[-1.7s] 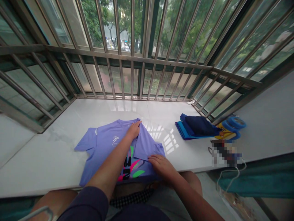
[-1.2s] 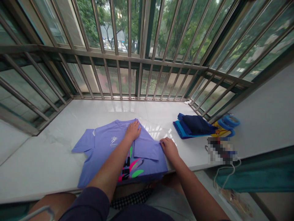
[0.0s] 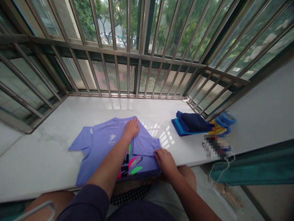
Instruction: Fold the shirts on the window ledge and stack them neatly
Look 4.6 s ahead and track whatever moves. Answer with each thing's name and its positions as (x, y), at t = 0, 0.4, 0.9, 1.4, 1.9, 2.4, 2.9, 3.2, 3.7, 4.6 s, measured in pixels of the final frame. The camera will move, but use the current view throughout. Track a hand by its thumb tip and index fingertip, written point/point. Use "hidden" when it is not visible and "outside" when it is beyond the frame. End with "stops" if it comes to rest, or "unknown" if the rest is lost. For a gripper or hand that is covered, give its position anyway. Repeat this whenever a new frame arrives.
purple T-shirt: (121, 151) (122, 151) (122, 151) (124, 152) (129, 153) (131, 152) (130, 152) (131, 152) (133, 152) (133, 155)
left hand: (139, 125)/(138, 120) (139, 125)/(138, 120) (139, 125)/(139, 120) (90, 136)/(82, 137) (103, 144)/(103, 138) (98, 154)/(102, 148) (96, 153)/(99, 148) (94, 153)/(96, 152) (94, 154)/(95, 155) (101, 154)/(100, 154)
right hand: (155, 154)/(154, 154) (149, 151)/(151, 141) (143, 146)/(146, 135) (141, 145)/(143, 135) (145, 147)/(148, 138) (146, 147)/(148, 138) (131, 144)/(134, 140) (123, 139)/(124, 140) (127, 156)/(128, 157) (122, 131)/(126, 131)

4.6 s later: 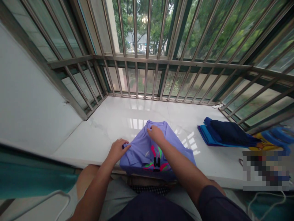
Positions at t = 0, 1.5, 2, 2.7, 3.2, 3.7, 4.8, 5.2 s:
purple T-shirt: (156, 152) (154, 149) (154, 149) (154, 154) (154, 153) (155, 148) (154, 146) (154, 153)
left hand: (130, 145)/(129, 144) (144, 143)/(144, 137) (145, 122)/(144, 121) (138, 157)/(140, 151) (146, 144)/(144, 134) (150, 129)/(147, 121) (139, 117)/(139, 116) (128, 152)/(133, 150)
right hand: (148, 129)/(150, 130) (158, 151)/(157, 144) (162, 121)/(163, 120) (167, 163)/(164, 156) (156, 148)/(160, 137) (158, 131)/(161, 124) (173, 123)/(173, 122) (174, 161)/(170, 154)

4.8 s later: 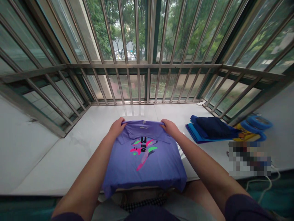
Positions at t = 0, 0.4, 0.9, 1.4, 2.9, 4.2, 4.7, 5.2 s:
purple T-shirt: (144, 155) (145, 162) (144, 164) (147, 164) (147, 156) (165, 161) (149, 161) (147, 171)
left hand: (125, 125)/(125, 124) (115, 167)/(121, 164) (117, 166)/(119, 163) (117, 175)/(121, 169) (122, 129)/(122, 129) (122, 174)/(125, 170) (122, 172)/(125, 172) (116, 167)/(123, 167)
right hand: (161, 126)/(161, 125) (166, 167)/(161, 160) (169, 162)/(164, 160) (176, 165)/(169, 161) (172, 133)/(171, 132) (190, 147)/(193, 145) (130, 184)/(128, 171) (156, 155)/(156, 155)

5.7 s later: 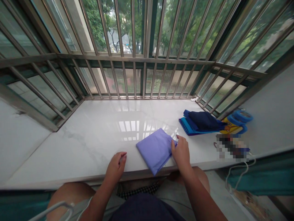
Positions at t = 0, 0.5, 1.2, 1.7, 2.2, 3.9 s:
purple T-shirt: (156, 150) (156, 149) (168, 139) hidden hidden (202, 121)
left hand: (125, 156)/(126, 154) (127, 159)/(128, 158) (127, 159)/(128, 159) (128, 159)/(128, 158) (128, 159)/(129, 158) (133, 158)/(130, 146)
right hand: (172, 140)/(174, 136) (166, 136)/(167, 136) (173, 129)/(175, 131) unknown

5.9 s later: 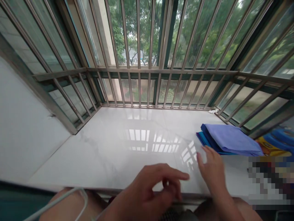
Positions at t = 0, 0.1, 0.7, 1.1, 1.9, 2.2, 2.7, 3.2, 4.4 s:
purple T-shirt: (230, 140) (230, 140) (192, 137) (152, 143) (152, 142) (149, 144) (152, 142) (156, 148) (147, 144)
left hand: (165, 176)/(173, 173) (159, 157)/(163, 158) (145, 137)/(149, 137) (146, 141)/(143, 134) (147, 143)/(147, 145) (136, 135)/(138, 137) (133, 135)/(134, 134) (152, 150)/(149, 141) (128, 133)/(135, 136)
right hand: (197, 153)/(200, 145) (212, 145)/(222, 138) (177, 137)/(174, 131) (156, 143)/(160, 137) (154, 146)/(160, 135) (158, 143)/(158, 138) (156, 143)/(162, 134) (161, 140)/(156, 140) (178, 136)/(179, 135)

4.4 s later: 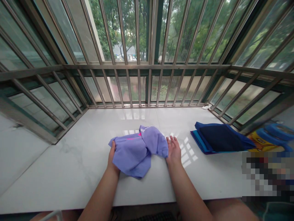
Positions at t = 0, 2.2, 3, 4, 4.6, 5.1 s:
purple T-shirt: (138, 150) (138, 147) (90, 144) stops
dark navy shirt: (222, 137) (222, 137) (225, 137) (137, 158) (137, 147) (139, 147)
left hand: (117, 140)/(125, 142) (139, 151)/(138, 144) (135, 150)/(135, 149) (132, 144)/(136, 141) (129, 141)/(135, 142) (126, 141)/(131, 137)
right hand: (172, 138)/(173, 136) (159, 143)/(154, 145) (205, 132)/(209, 130) (143, 148)/(145, 144) (133, 164)/(136, 156) (152, 142)/(151, 140)

